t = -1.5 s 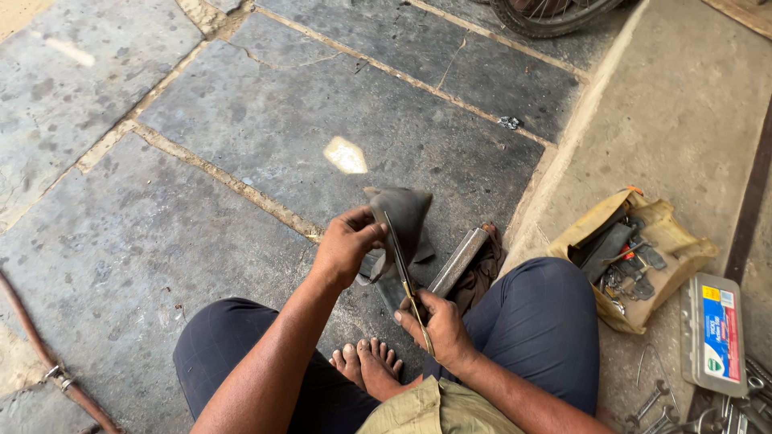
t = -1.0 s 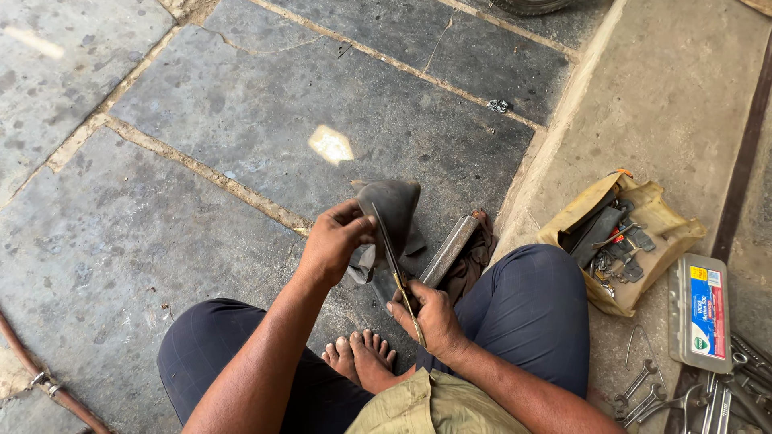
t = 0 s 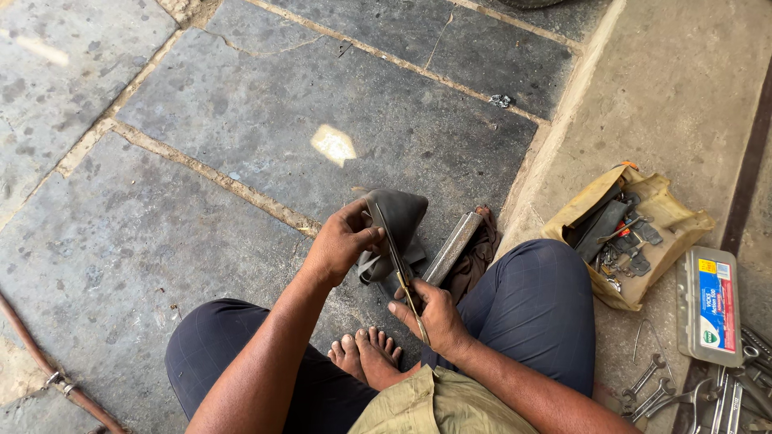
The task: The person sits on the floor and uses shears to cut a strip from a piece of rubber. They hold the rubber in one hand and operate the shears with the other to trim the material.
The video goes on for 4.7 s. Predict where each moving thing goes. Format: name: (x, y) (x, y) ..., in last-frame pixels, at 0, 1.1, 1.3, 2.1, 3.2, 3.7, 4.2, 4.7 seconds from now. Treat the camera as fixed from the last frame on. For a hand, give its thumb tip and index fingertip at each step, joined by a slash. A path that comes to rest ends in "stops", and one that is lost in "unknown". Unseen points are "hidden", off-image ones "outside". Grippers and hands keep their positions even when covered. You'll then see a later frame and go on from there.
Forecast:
left hand: (379, 231)/(381, 202) (370, 219)/(373, 205) (376, 227)/(379, 209) (379, 231)/(378, 205) (375, 221)/(378, 202) (376, 225)/(377, 206) (378, 230)/(378, 203) (371, 226)/(367, 197)

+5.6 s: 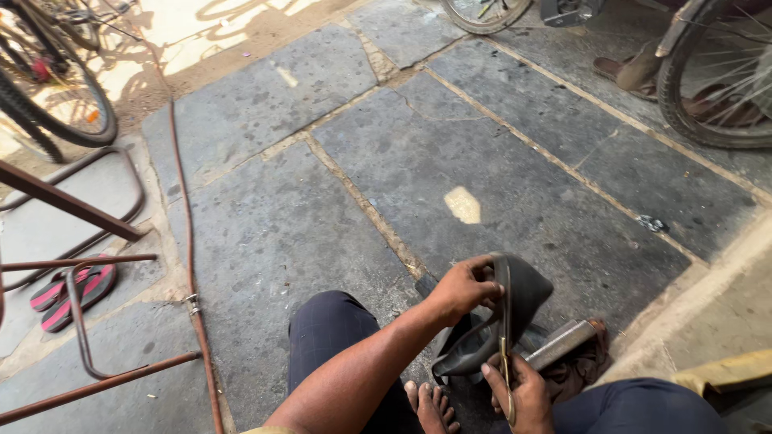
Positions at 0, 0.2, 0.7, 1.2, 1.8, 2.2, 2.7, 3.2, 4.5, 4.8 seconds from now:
metal shears with brass handles: (503, 345) (503, 352) (505, 358) (505, 358) (512, 359) (509, 359) stops
black rubber inner tube: (516, 295) (517, 300) (524, 304) (522, 302) (539, 293) (522, 293) (521, 302) (523, 310) (528, 314) (521, 312)
left hand: (497, 286)/(501, 259) (501, 288)/(507, 267) (505, 293)/(511, 265) (503, 298)/(508, 264) (515, 290)/(516, 246) (512, 303)/(517, 271) (503, 288)/(512, 269) (506, 296)/(513, 279) (509, 307)/(515, 280) (504, 293)/(510, 281)
right hand: (483, 363)/(488, 364) (485, 375)/(492, 377) (489, 379)/(497, 378) (486, 379)/(495, 377) (494, 376)/(503, 371) (491, 380)/(500, 375) (489, 384)/(497, 383) stops

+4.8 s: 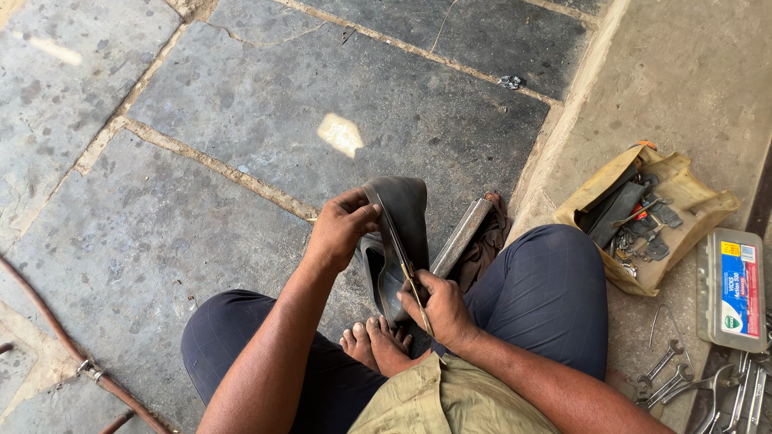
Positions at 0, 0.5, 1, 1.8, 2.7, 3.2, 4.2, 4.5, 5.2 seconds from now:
left hand: (379, 207)/(382, 193) (386, 217)/(387, 190) (391, 225)/(390, 193) (387, 220)/(385, 187) (379, 205)/(384, 194) (386, 217)/(386, 187) (383, 209)/(388, 192) (388, 217)/(387, 186) (385, 217)/(386, 189)

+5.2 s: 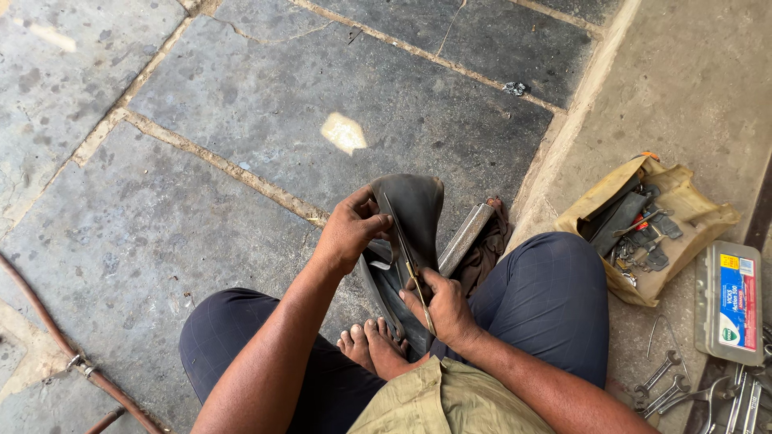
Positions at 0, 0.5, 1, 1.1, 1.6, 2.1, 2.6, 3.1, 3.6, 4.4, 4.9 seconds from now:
left hand: (389, 218)/(390, 190) (391, 223)/(393, 194) (384, 211)/(388, 194) (388, 223)/(390, 194) (381, 210)/(385, 190) (387, 221)/(388, 188) (391, 222)/(394, 193) (389, 223)/(392, 197) (384, 216)/(387, 194) (380, 208)/(379, 195) (392, 215)/(391, 214)

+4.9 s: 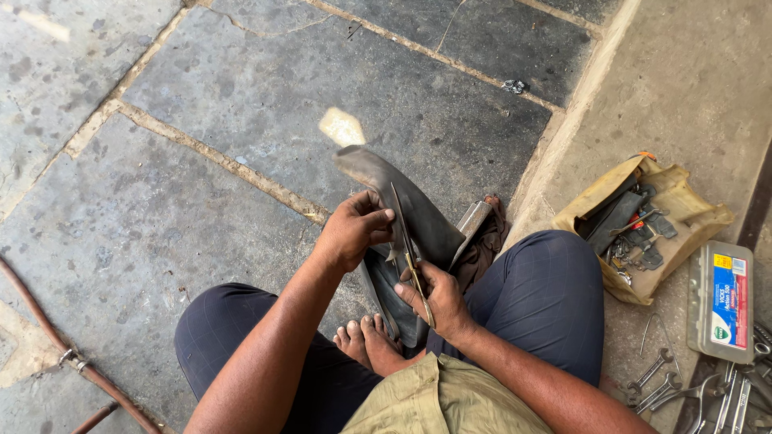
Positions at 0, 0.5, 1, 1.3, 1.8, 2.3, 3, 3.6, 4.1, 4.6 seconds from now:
black rubber inner tube: (417, 219) (417, 224) (413, 221) (412, 224) (415, 216) (412, 219) (409, 214) (412, 218) (407, 211) (397, 204)
thin black rubber strip: hidden hidden hidden hidden hidden hidden hidden hidden (387, 244) (371, 235)
left hand: (389, 211)/(389, 209) (382, 201)/(388, 207) (388, 209)/(385, 204) (378, 197)/(382, 201) (388, 206)/(394, 208) (376, 194)/(380, 197) (373, 193)/(384, 193) (380, 201)/(390, 201) (378, 196)/(388, 193) (352, 157)/(363, 152)
right hand: (396, 287)/(404, 280) (400, 288)/(407, 285) (397, 290)/(405, 283) (399, 289)/(406, 287) (397, 290)/(404, 284) (399, 290)/(405, 287) (398, 290)/(404, 286) (397, 288)/(403, 282) (388, 294)/(400, 278) (383, 284)/(397, 266)

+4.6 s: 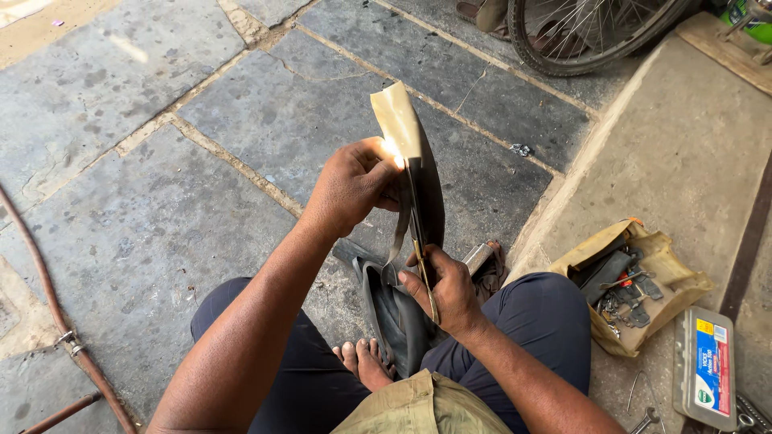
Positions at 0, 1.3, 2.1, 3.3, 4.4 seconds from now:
metal shears with brass handles: (419, 250) (428, 271) stops
black rubber inner tube: (425, 205) (431, 224) (423, 236) (415, 254) (408, 278)
thin black rubber strip: (401, 227) (414, 244) (406, 253) (398, 257) (393, 266)
left hand: (398, 163)/(405, 162) (410, 181)/(417, 184) (407, 197)/(416, 198) (403, 199)/(408, 210) (415, 219)/(416, 230)
right hand: (401, 274)/(413, 263) (414, 291)/(422, 284) (410, 294)/(420, 289) stops

